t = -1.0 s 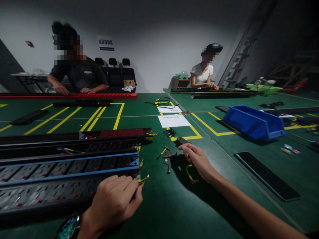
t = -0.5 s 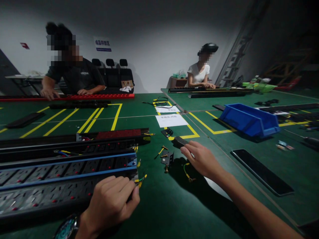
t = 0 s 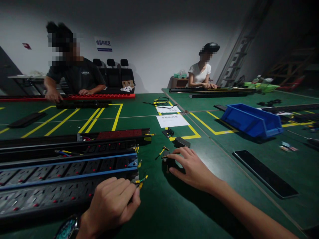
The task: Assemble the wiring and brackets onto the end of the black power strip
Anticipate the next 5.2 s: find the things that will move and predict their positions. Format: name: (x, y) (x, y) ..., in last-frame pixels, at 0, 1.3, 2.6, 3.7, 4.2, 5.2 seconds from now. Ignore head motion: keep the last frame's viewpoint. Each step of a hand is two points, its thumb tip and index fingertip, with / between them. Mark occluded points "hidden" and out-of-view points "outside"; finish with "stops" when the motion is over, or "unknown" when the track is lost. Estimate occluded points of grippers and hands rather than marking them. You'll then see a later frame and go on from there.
gray metal mounting bracket: (169, 161) (176, 155) stops
right hand: (172, 167)/(167, 158) (178, 156)/(175, 157) (178, 163)/(174, 164) (178, 163)/(174, 164) (178, 163)/(172, 162) (180, 158)/(180, 156)

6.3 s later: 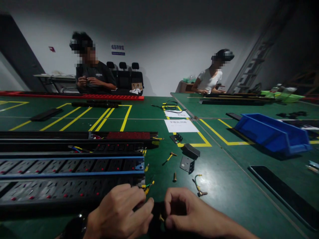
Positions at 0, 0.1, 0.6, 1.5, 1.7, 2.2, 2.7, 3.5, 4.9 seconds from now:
small brass screw: (161, 218) (160, 220) (160, 225) (159, 220) stops
left hand: (146, 207)/(152, 204) (148, 211)/(154, 207) (156, 225)/(153, 223) (154, 217)/(147, 223) stops
right hand: (166, 233)/(170, 215) (164, 236)/(169, 217) outside/(168, 214) (170, 186)/(164, 183) (169, 186)/(165, 184) (170, 187)/(165, 185) (169, 187)/(165, 186) (169, 188)/(165, 187) (169, 190)/(165, 188)

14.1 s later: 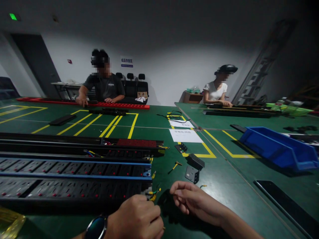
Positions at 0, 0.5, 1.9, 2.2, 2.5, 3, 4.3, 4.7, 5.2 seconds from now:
small brass screw: (164, 228) (164, 228) (153, 175) (154, 176) hidden hidden hidden hidden hidden
left hand: (163, 223)/(152, 230) (165, 224)/(152, 227) (148, 179)/(151, 181) (149, 183)/(153, 184) (150, 181)/(152, 182) (149, 183)/(153, 186) (157, 198)/(158, 193) (156, 195)/(155, 192) (155, 192)/(154, 196)
right hand: (174, 192)/(171, 193) (174, 192)/(171, 194) (164, 197)/(164, 190) (166, 197)/(165, 190) (170, 200)/(160, 193) (170, 199)/(157, 191) stops

